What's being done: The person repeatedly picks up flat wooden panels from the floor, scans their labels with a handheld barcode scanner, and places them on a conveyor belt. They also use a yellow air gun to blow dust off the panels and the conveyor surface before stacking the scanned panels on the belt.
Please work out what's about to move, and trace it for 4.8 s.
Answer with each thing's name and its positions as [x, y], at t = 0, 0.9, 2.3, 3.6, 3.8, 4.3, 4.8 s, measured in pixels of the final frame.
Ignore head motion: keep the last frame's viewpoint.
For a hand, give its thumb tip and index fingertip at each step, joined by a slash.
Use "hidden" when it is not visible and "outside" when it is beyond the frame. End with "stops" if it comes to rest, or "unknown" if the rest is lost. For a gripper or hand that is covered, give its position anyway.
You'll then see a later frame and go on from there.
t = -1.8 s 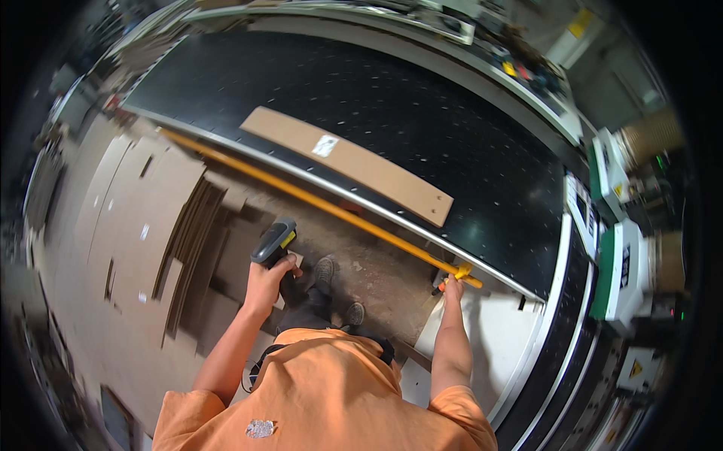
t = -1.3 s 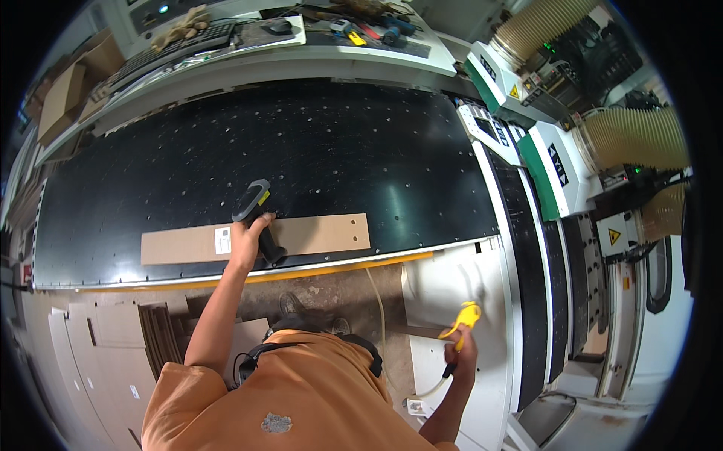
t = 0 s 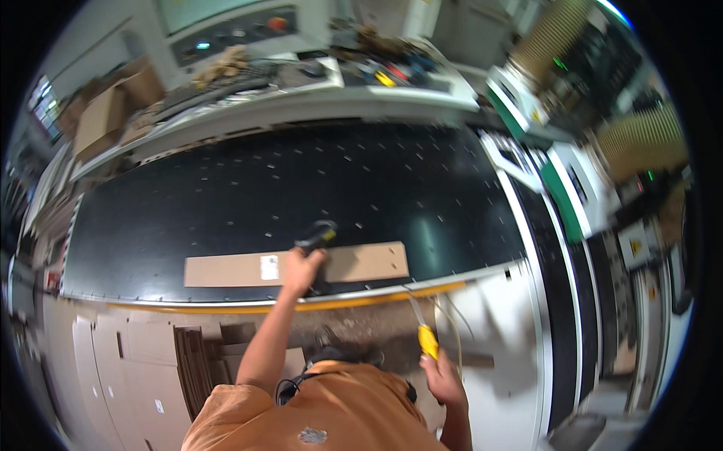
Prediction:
black handheld barcode scanner: [315, 241] [311, 240] [320, 246] [322, 233] [331, 224] [322, 215] [236, 287]
yellow air blow gun: [428, 342] [489, 316] [372, 325] hidden hidden hidden hidden
long narrow labeled wooden panel: hidden hidden hidden [463, 105] [463, 105] [463, 105] [390, 112]
left hand: [322, 250]/[321, 251] [319, 246]/[323, 248] [326, 256]/[322, 260] [331, 242]/[325, 242] [339, 232]/[333, 234] [329, 222]/[327, 219] [240, 282]/[241, 282]
right hand: [427, 355]/[429, 356] [484, 322]/[470, 325] [384, 332]/[380, 346] [476, 286]/[472, 288] [508, 240]/[513, 243] [398, 152]/[402, 138] [370, 130]/[378, 107]

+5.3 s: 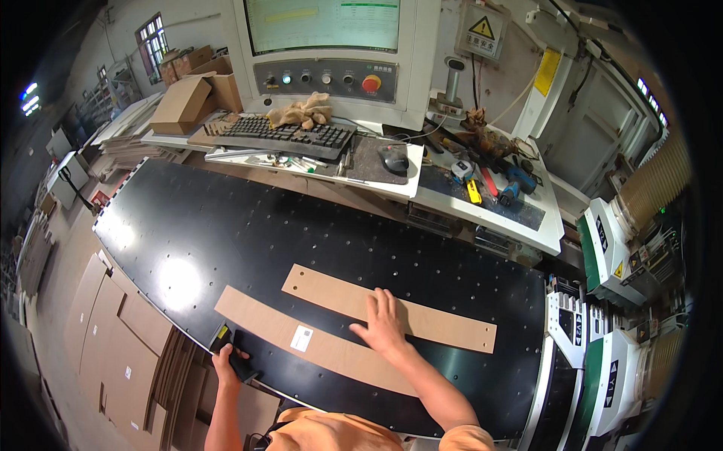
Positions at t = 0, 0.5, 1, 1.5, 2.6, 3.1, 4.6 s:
black handheld barcode scanner: [227, 345] [229, 346] [230, 345] [227, 341] [237, 374] outside hidden
long narrow labeled wooden panel: [322, 347] [357, 339] [471, 256] [506, 256] [491, 284] hidden hidden
long narrow labeled wooden panel: [390, 311] [400, 314] [400, 314] [400, 314] [359, 341] outside hidden
left hand: [229, 345]/[233, 346] [231, 344]/[237, 350] [228, 341]/[236, 348] [225, 338]/[233, 344] [243, 381]/[246, 373] outside unknown
right hand: [351, 329]/[368, 298] [358, 353]/[368, 323] [474, 277]/[482, 271] [484, 261]/[498, 262] [387, 390]/[400, 359] outside unknown

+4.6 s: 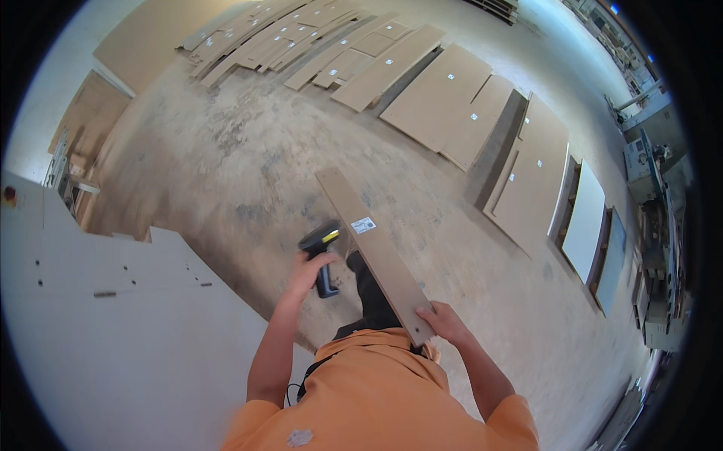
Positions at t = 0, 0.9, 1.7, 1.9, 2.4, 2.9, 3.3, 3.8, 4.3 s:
black handheld barcode scanner: [320, 248] [185, 140] [183, 99] [183, 78] [179, 79] [171, 101] [231, 68] [358, 175] [442, 280]
long narrow labeled wooden panel: [372, 247] [327, 111] [275, 56] [279, 58] [279, 56] [279, 56] [279, 56] hidden hidden
left hand: [330, 258]/[329, 258] [188, 138]/[185, 147] [183, 96]/[181, 99] [186, 75]/[184, 75] [181, 75]/[178, 80] [172, 100]/[167, 106] [229, 71]/[227, 72] [347, 172]/[352, 168] [438, 280]/[443, 273]
right hand: [419, 310]/[423, 317] [304, 79]/[304, 87] [260, 32]/[259, 38] [259, 38]/[257, 44] [232, 64]/[237, 66] [264, 74]/[265, 78] [260, 147]/[258, 152] [263, 275]/[260, 275] [287, 316]/[286, 310]

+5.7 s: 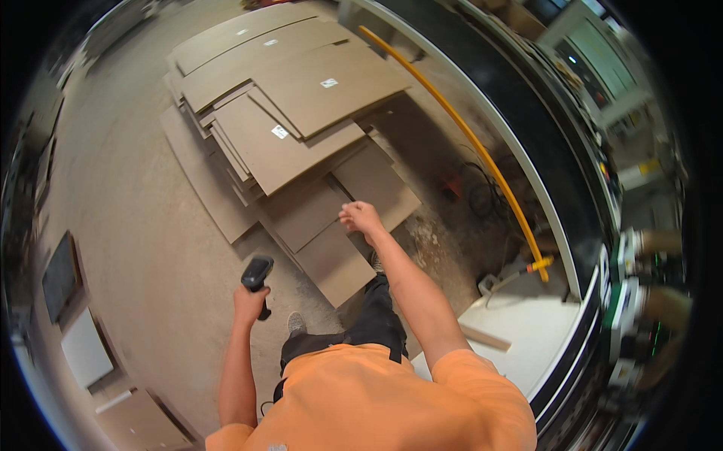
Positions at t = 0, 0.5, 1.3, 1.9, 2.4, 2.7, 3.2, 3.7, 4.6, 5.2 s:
black handheld barcode scanner: [256, 278] [330, 320] [324, 213] [473, 172] [542, 240] [552, 187] [556, 171] [554, 173] [511, 137] [490, 126]
yellow air blow gun: [541, 264] [541, 264] [541, 264] [541, 264] [541, 264] [541, 264] [541, 264] [541, 264] [538, 271] [574, 224]
large square labeled wooden panel: [328, 86] [339, 77] [466, 148] [554, 175] [583, 188] [578, 197] [576, 191] [578, 188] [546, 125] [525, 110]
left hand: [265, 290]/[260, 291] [346, 320]/[342, 326] [334, 215]/[330, 218] [478, 182]/[474, 184] [543, 245]/[537, 243] [551, 194]/[546, 190] [556, 177]/[553, 177] [556, 180]/[551, 180] [516, 142]/[511, 146] [494, 129]/[490, 134]
right hand: [344, 205]/[344, 210] [312, 129]/[314, 137] [479, 214]/[469, 209] [547, 243]/[541, 237] [548, 239]/[541, 239] [555, 247]/[558, 249] [556, 245]/[558, 248] [556, 240]/[561, 243] [535, 275]/[532, 276] [567, 239]/[554, 237]

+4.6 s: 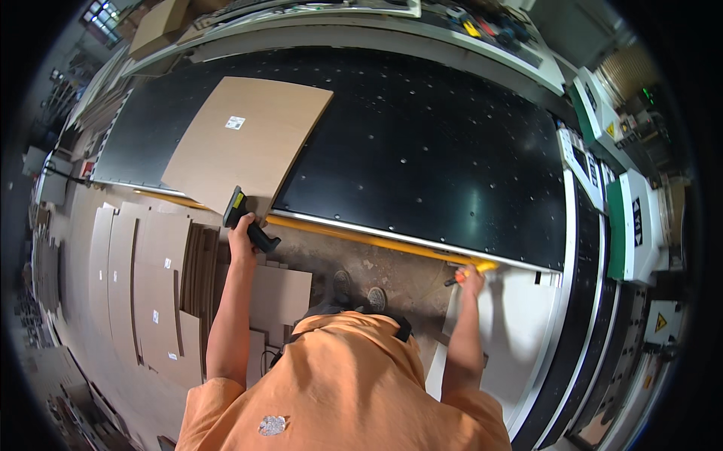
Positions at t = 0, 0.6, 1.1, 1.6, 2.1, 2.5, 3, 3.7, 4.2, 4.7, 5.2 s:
black handheld barcode scanner: [242, 216] [224, 217] [202, 204] [206, 198] [207, 199] [219, 203] [223, 199] [259, 214] [359, 176] [255, 190] [265, 167]
yellow air blow gun: [468, 272] [433, 285] [526, 255] [501, 276] hidden hidden hidden hidden hidden hidden hidden
long narrow labeled wooden panel: hidden hidden hidden [573, 128] [573, 128] [573, 128] [573, 128] [479, 135] [395, 170] [339, 188] [386, 154]
large square labeled wooden panel: [246, 141] [221, 142] [201, 138] [229, 117] [245, 110] [262, 105] [272, 99] [303, 100] [404, 63] [457, 134] [536, 123]
left hand: [252, 213]/[257, 218] [230, 214]/[236, 218] [208, 198]/[212, 200] [212, 193]/[219, 195] [208, 193]/[215, 194] [222, 200]/[227, 202] [227, 197]/[233, 203] [269, 217]/[271, 221] [374, 188]/[376, 183] [259, 193]/[266, 196] [272, 166]/[278, 176]
right hand: [472, 265]/[470, 266] [442, 297]/[419, 298] [517, 258]/[509, 264] [502, 276]/[496, 272] [546, 218]/[554, 220] [504, 147]/[513, 142] [462, 99]/[472, 89] [466, 130]/[475, 113] [388, 178]/[401, 150] [457, 191]/[466, 170] [482, 164]/[495, 156]

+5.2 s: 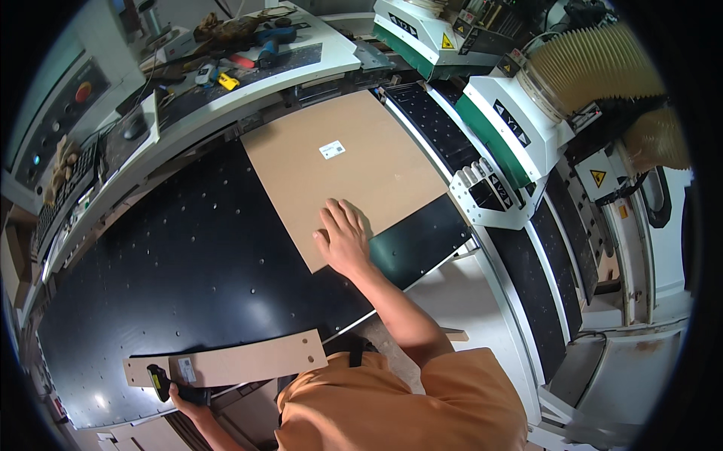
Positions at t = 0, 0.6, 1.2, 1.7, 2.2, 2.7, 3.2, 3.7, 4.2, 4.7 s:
black handheld barcode scanner: [167, 387] [162, 377] [166, 384] outside outside outside outside [557, 429] [578, 405] [602, 382]
long narrow labeled wooden panel: [225, 365] [232, 332] [247, 346] outside outside outside outside [545, 447] [569, 423] [594, 389]
large square labeled wooden panel: [342, 169] [373, 122] [380, 140] [309, 278] [309, 278] hidden hidden hidden hidden hidden
left hand: [170, 382]/[181, 382] [164, 377]/[175, 379] [166, 381]/[173, 368] outside outside outside outside [558, 428]/[555, 430] [579, 404]/[577, 406] [602, 385]/[600, 383]
right hand: [320, 232]/[327, 211] [360, 176]/[361, 167] [363, 177]/[364, 167] [288, 414]/[264, 387] outside outside outside outside [575, 441]/[573, 439] [583, 417]/[582, 417]

